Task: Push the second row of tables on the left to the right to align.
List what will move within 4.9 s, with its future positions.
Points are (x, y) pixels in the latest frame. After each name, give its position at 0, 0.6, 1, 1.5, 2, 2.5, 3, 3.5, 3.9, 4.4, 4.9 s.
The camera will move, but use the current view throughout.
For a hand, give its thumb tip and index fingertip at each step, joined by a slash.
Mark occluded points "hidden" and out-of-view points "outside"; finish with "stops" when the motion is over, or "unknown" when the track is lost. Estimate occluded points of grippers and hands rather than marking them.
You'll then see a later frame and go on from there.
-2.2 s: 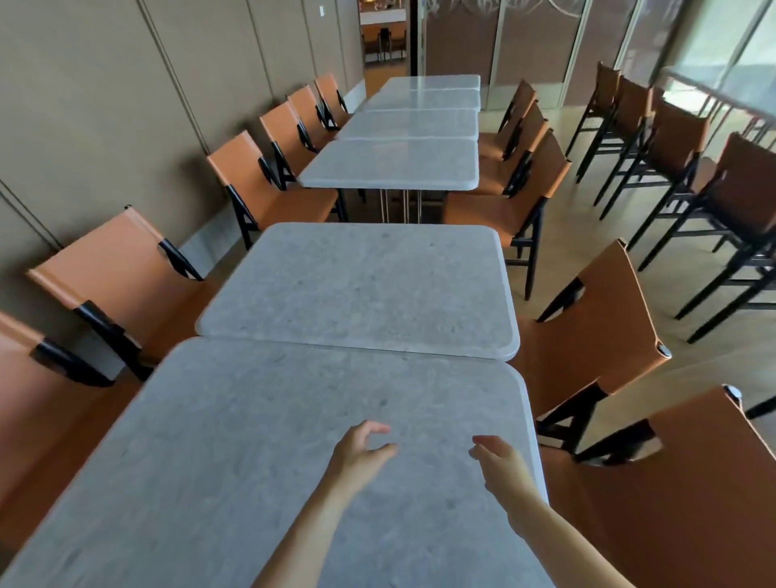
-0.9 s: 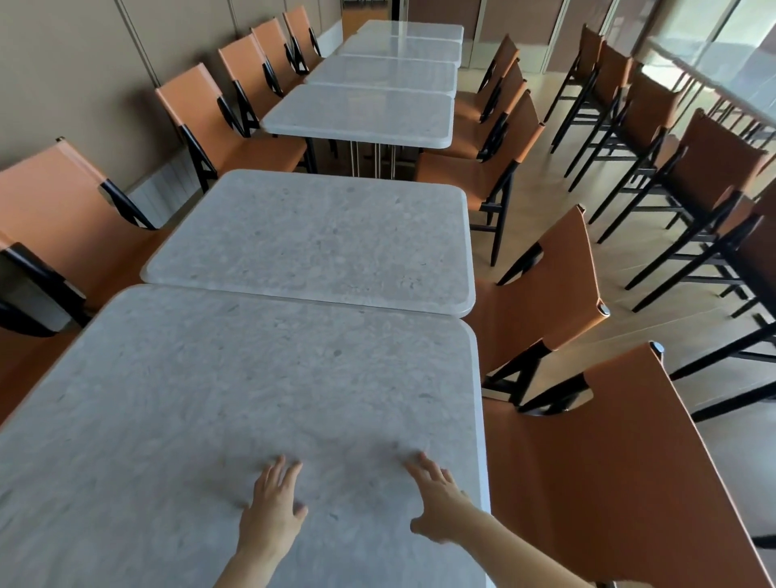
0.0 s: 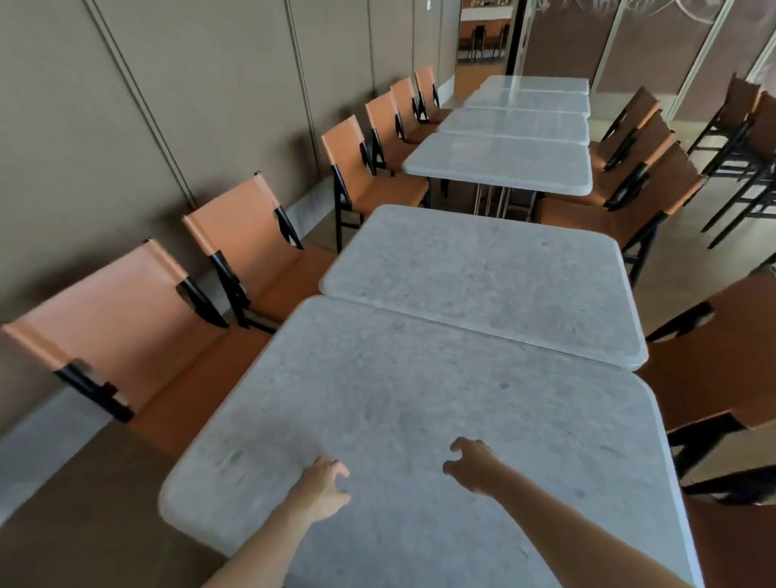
left hand: (345, 495)/(344, 477) (210, 473)/(215, 450) (253, 512)/(274, 449) (342, 448)/(351, 383) (392, 333)/(377, 312) (390, 330)/(375, 308) (390, 330)/(375, 306) (362, 340)/(364, 317) (316, 369)/(328, 343) (263, 361)/(281, 340) (302, 305)/(297, 286)
right hand: (444, 463)/(452, 446) (305, 456)/(324, 443) (331, 495)/(351, 439) (357, 476)/(413, 416) (445, 343)/(490, 348) (447, 342)/(491, 347) (447, 344)/(490, 347) (443, 338)/(488, 345) (420, 367)/(448, 359) (296, 396)/(335, 378) (280, 363)/(317, 353)

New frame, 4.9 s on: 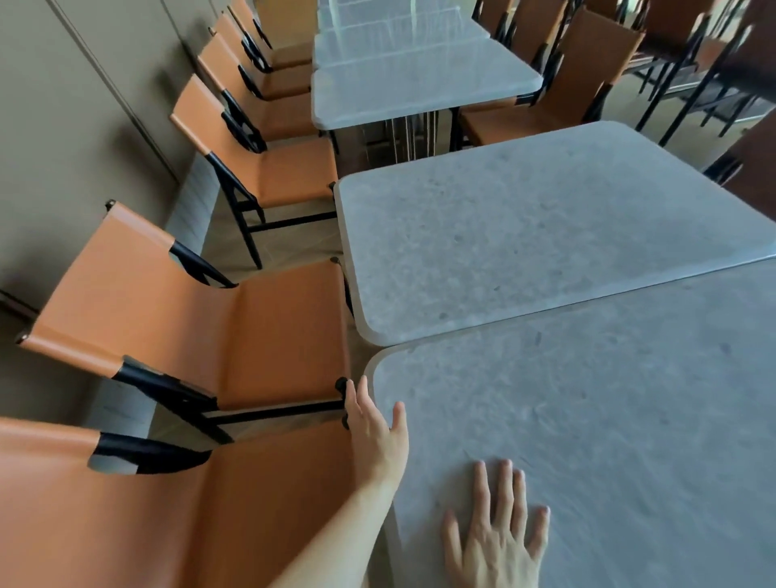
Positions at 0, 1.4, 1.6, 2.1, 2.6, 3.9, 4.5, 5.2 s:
grey marble-top table: (630, 443) (630, 443) (630, 443) (630, 443) (630, 443) (667, 498) (664, 506) (657, 498)
left hand: (397, 404)/(363, 377) (404, 382)/(362, 365) (402, 381)/(360, 364) (400, 380)/(361, 362) (408, 380)/(366, 361) (392, 466)/(451, 443) (365, 481)/(449, 455) (374, 489)/(449, 456)
right hand: (448, 523)/(481, 465) (455, 511)/(485, 465) (453, 517)/(487, 483) (429, 538)/(478, 503) (432, 532)/(477, 500) outside outside outside

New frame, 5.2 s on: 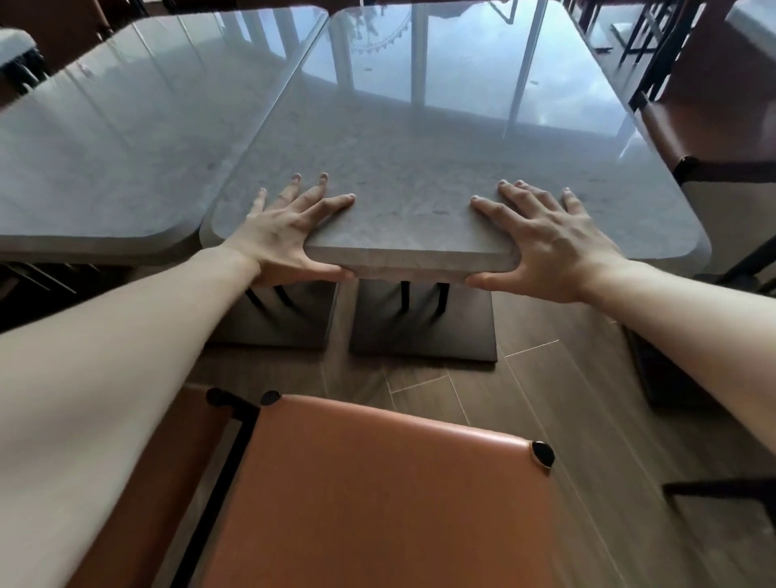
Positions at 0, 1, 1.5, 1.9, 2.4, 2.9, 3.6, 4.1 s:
grey marble-top table: (439, 115) (448, 111) (447, 107) (443, 108) (446, 94) stops
left hand: (350, 273)/(352, 192) (354, 272)/(348, 192) (351, 262)/(347, 182) (348, 260)/(345, 184) (349, 262)/(346, 185) (334, 203)/(336, 179) (277, 278)/(228, 276) (204, 202)/(177, 240)
right hand: (468, 277)/(476, 194) (466, 280)/(474, 190) (464, 270)/(471, 183) (462, 266)/(471, 180) (464, 266)/(473, 185) (464, 263)/(477, 201) (438, 242)/(429, 180) (438, 229)/(430, 201)

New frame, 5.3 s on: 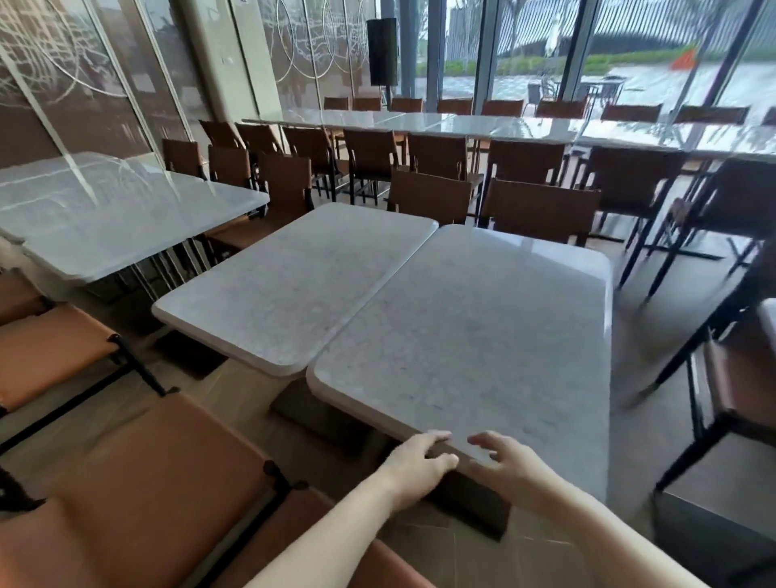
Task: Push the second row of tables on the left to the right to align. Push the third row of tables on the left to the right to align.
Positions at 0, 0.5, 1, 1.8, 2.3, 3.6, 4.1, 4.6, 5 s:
left hand: (457, 455)/(455, 431) outside unknown
right hand: (461, 461)/(461, 439) outside/(594, 547) unknown

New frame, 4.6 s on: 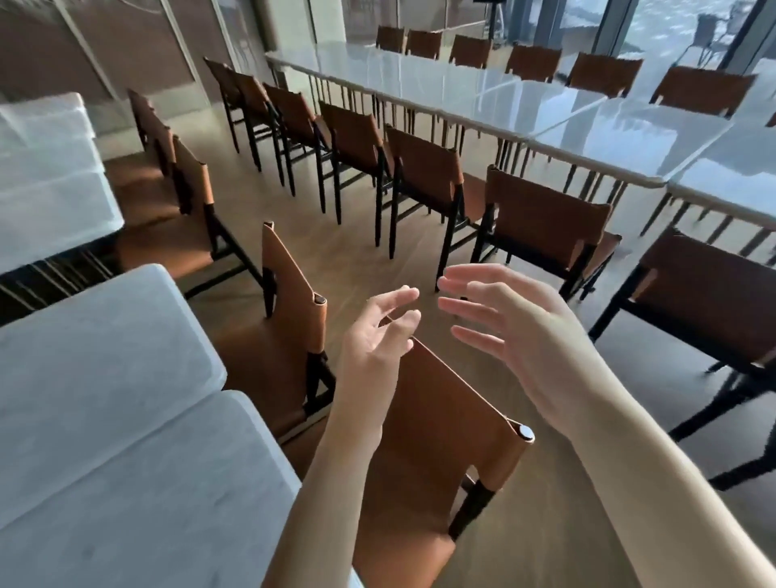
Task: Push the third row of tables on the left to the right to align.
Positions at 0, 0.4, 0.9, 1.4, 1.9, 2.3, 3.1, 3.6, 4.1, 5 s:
grey marble-top table: (79, 382) (79, 382) (79, 382) (79, 382) (79, 382) (79, 382) (79, 382) (79, 382) (47, 357) (59, 366)
left hand: (419, 308)/(420, 289) (368, 264)/(366, 250) (470, 135)/(458, 120) (438, 45)/(437, 22) (341, 27)/(341, 13) (282, 116)/(278, 109) (223, 281)/(222, 290) (192, 359)/(210, 372) (187, 369)/(204, 377) (194, 357)/(209, 365)
right hand: (471, 286)/(445, 274) (406, 239)/(383, 236) (502, 77)/(488, 77) outside outside (284, 60)/(276, 59) (178, 220)/(169, 224) (159, 287)/(182, 296) (141, 280)/(156, 303) (157, 263)/(159, 303)

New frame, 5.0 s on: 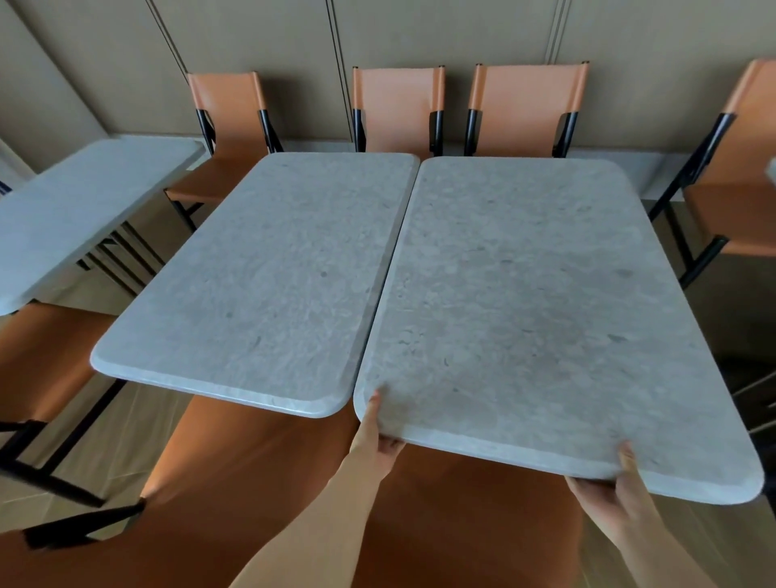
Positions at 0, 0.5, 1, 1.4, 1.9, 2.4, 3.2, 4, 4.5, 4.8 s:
grey marble-top table: (533, 297) (561, 288) stops
left hand: (388, 391)/(391, 409) (394, 405)/(344, 404) (515, 365)/(486, 344) (514, 359)/(477, 336) (523, 360)/(481, 339) (515, 361)/(481, 339) (510, 357)/(478, 336) (522, 361)/(480, 342) (537, 374)/(540, 354) outside
right hand: (633, 442)/(592, 425) (618, 446)/(588, 480) outside/(775, 450) (577, 326)/(564, 304) (554, 336)/(541, 311) (574, 368)/(554, 324) (555, 366)/(548, 324) (556, 370)/(551, 328) (626, 393)/(610, 383) outside

